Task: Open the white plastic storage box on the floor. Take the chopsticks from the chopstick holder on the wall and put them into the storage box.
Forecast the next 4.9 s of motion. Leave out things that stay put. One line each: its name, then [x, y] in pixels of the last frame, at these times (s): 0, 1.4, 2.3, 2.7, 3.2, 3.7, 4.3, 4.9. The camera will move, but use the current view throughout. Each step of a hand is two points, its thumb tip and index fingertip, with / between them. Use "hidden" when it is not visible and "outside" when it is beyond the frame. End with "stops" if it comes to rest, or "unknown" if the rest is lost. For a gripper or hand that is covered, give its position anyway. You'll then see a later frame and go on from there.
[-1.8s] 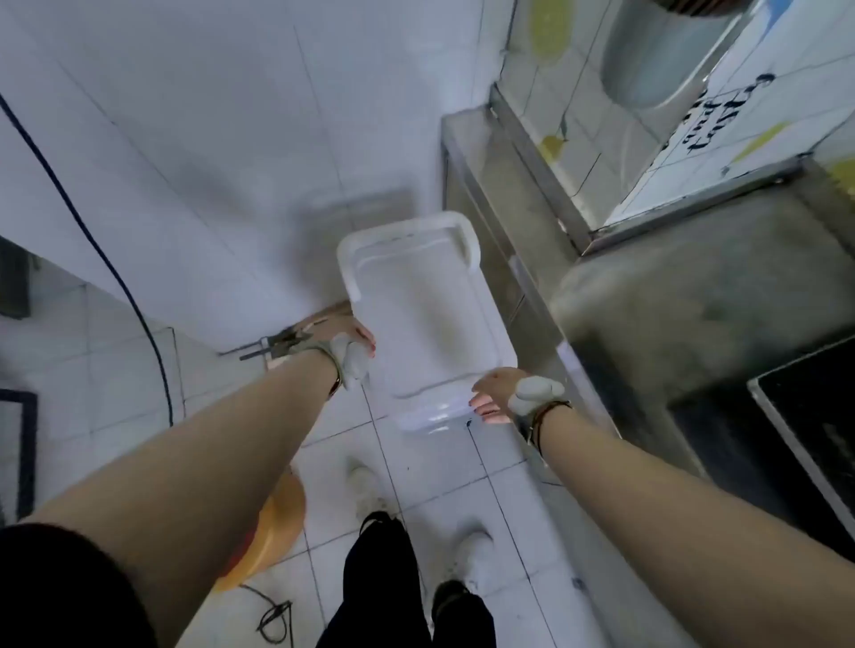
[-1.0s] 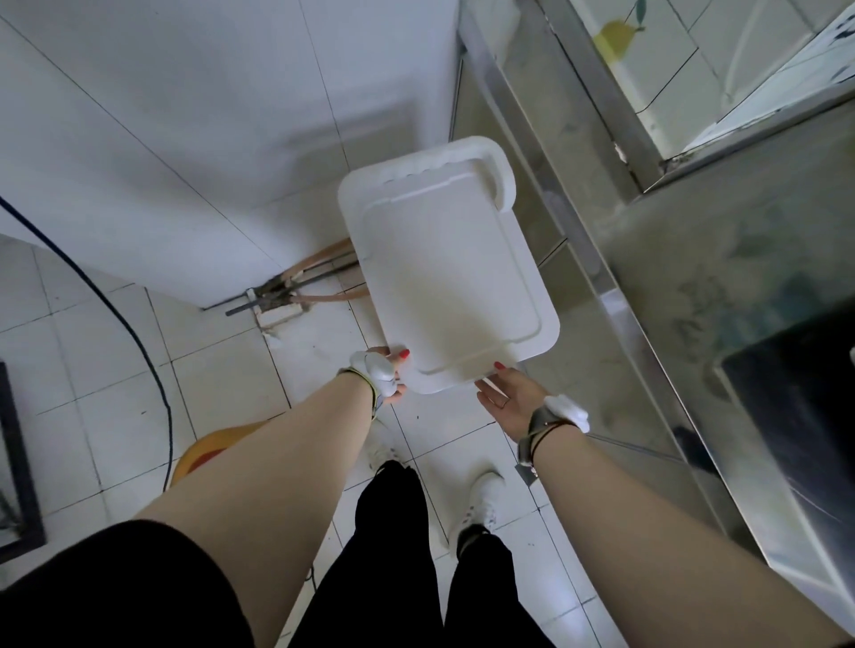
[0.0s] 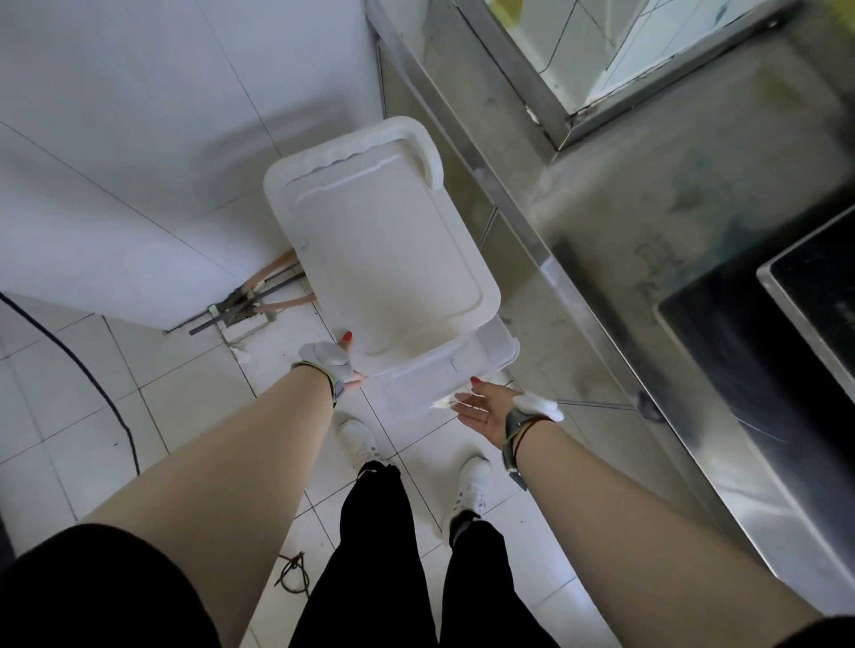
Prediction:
translucent plastic storage drawer: [441, 373] [470, 415] stops
left hand: [347, 339]/[352, 346] [350, 282]/[355, 291] outside outside outside outside unknown
right hand: [469, 383]/[464, 388] [505, 331]/[515, 354] outside outside outside outside unknown

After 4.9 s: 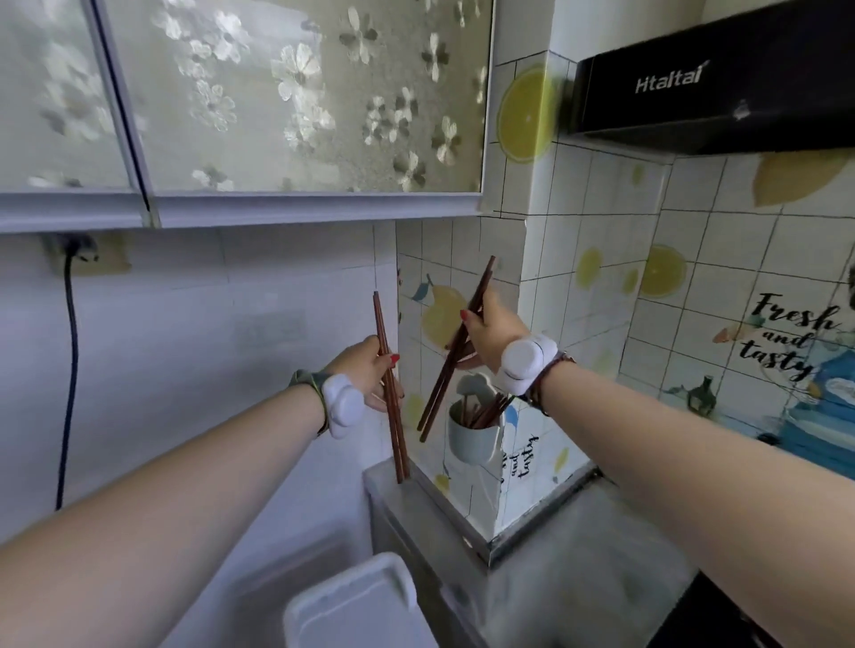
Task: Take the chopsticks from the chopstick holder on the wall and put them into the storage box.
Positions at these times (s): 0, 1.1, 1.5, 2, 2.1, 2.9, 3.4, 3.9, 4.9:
bunch of brown wooden chopsticks: [390, 387] outside outside outside outside outside outside stops
bunch of brown wooden chopsticks: [457, 349] outside outside outside outside outside outside outside outside
left hand: [394, 359]/[390, 367] outside outside outside outside outside outside outside outside
right hand: [461, 315]/[465, 314] outside outside outside outside outside outside outside outside

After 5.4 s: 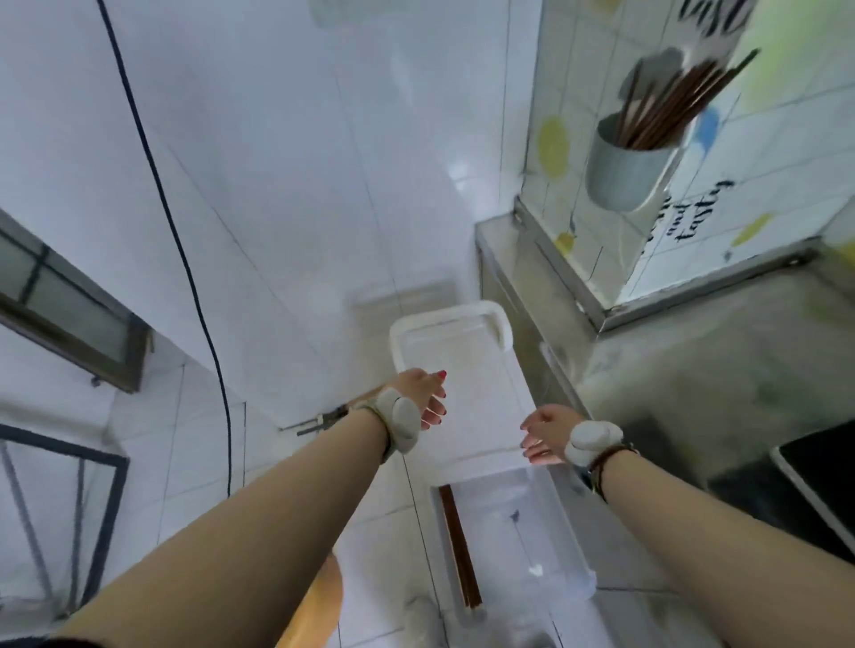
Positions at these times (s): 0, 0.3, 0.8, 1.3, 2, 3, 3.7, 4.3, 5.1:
bunch of brown wooden chopsticks: hidden hidden hidden hidden [650, 105] outside [392, 353] [454, 534] [488, 551]
bunch of brown wooden chopsticks: hidden hidden hidden hidden [710, 68] outside [485, 367] [526, 539] [527, 526]
left hand: [444, 371]/[443, 398] [522, 234]/[524, 249] [621, 87]/[618, 73] [657, 94]/[651, 102] [632, 105]/[636, 110] outside [387, 322]/[392, 324] [452, 510]/[454, 507] [483, 524]/[485, 527]
right hand: [535, 429]/[530, 431] [647, 269]/[636, 265] [742, 90]/[747, 66] [678, 104]/[677, 86] [686, 91]/[687, 82] outside [485, 329]/[475, 328] [510, 512]/[509, 492] [516, 504]/[502, 499]

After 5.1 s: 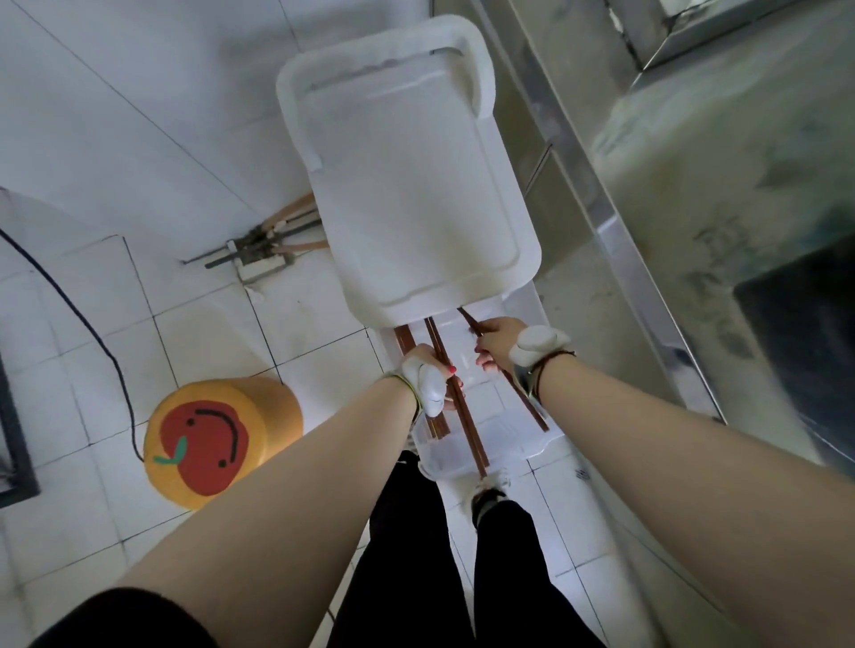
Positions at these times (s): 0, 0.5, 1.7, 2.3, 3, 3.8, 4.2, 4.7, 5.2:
bunch of brown wooden chopsticks: [457, 398] [458, 373] [448, 375] [445, 385] [431, 373] stops
bunch of brown wooden chopsticks: [504, 370] [485, 345] [485, 366] [471, 370] [447, 372] [437, 377] [447, 373] stops
left hand: [452, 375]/[453, 376] [446, 350]/[447, 347] [435, 340]/[434, 337] [447, 352]/[443, 349] [398, 346]/[385, 363] [395, 345]/[389, 370] [381, 340]/[382, 366] outside unknown
right hand: [491, 348]/[472, 342] [480, 340]/[478, 352] [467, 359]/[470, 371] [462, 362]/[467, 365] [445, 384]/[449, 374] [463, 404]/[452, 379] [507, 395]/[492, 393] outside unknown

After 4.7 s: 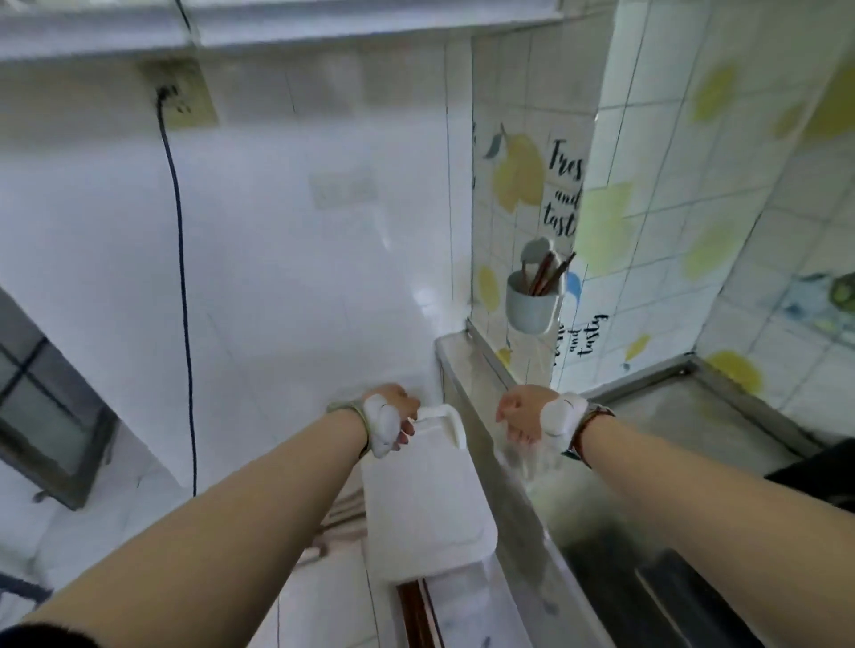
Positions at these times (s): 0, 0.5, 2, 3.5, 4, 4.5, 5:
bunch of brown wooden chopsticks: hidden hidden [530, 265] [391, 504] outside outside outside
bunch of brown wooden chopsticks: hidden hidden [550, 273] [444, 493] outside [470, 643] [477, 643]
left hand: [415, 408]/[415, 421] [494, 279]/[498, 284] [524, 279]/[528, 277] [396, 480]/[390, 477] [454, 639]/[448, 642] [454, 631]/[445, 627] [447, 624]/[445, 627]
right hand: [507, 414]/[502, 418] [584, 285]/[579, 288] [546, 278]/[545, 276] [444, 455]/[439, 444] [464, 626]/outside [472, 610]/[473, 598] [470, 606]/[468, 587]

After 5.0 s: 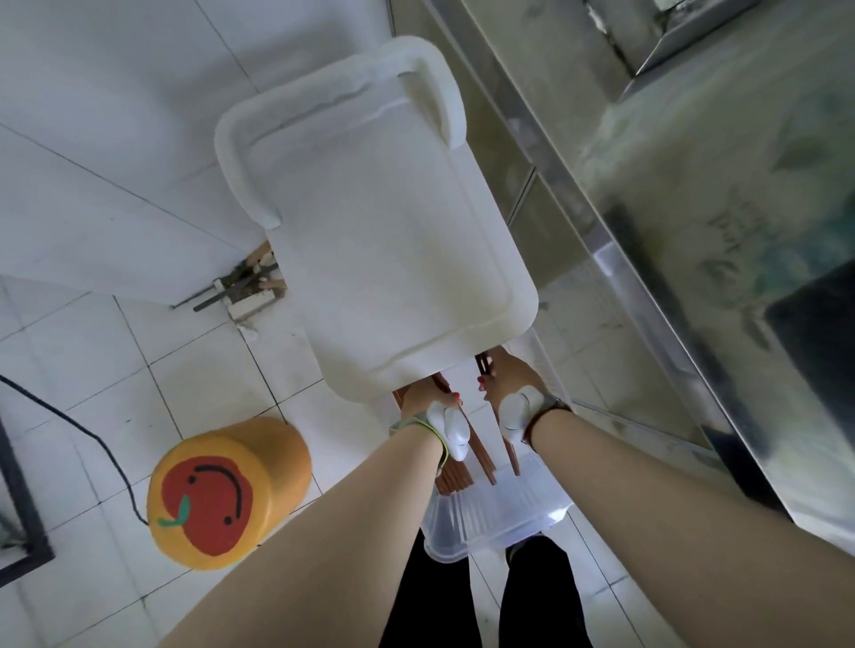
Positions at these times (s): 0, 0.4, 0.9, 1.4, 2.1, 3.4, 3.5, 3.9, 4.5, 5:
bunch of brown wooden chopsticks: [466, 429] [469, 422] [461, 427] [453, 432] [443, 440] hidden hidden hidden hidden hidden
bunch of brown wooden chopsticks: [498, 414] [500, 415] [497, 413] [485, 415] [459, 423] hidden hidden hidden hidden hidden
right hand: [487, 378]/[478, 349] [487, 396]/[492, 392] [488, 400]/[491, 395] [474, 406]/[481, 399] [490, 453]/[476, 422] unknown

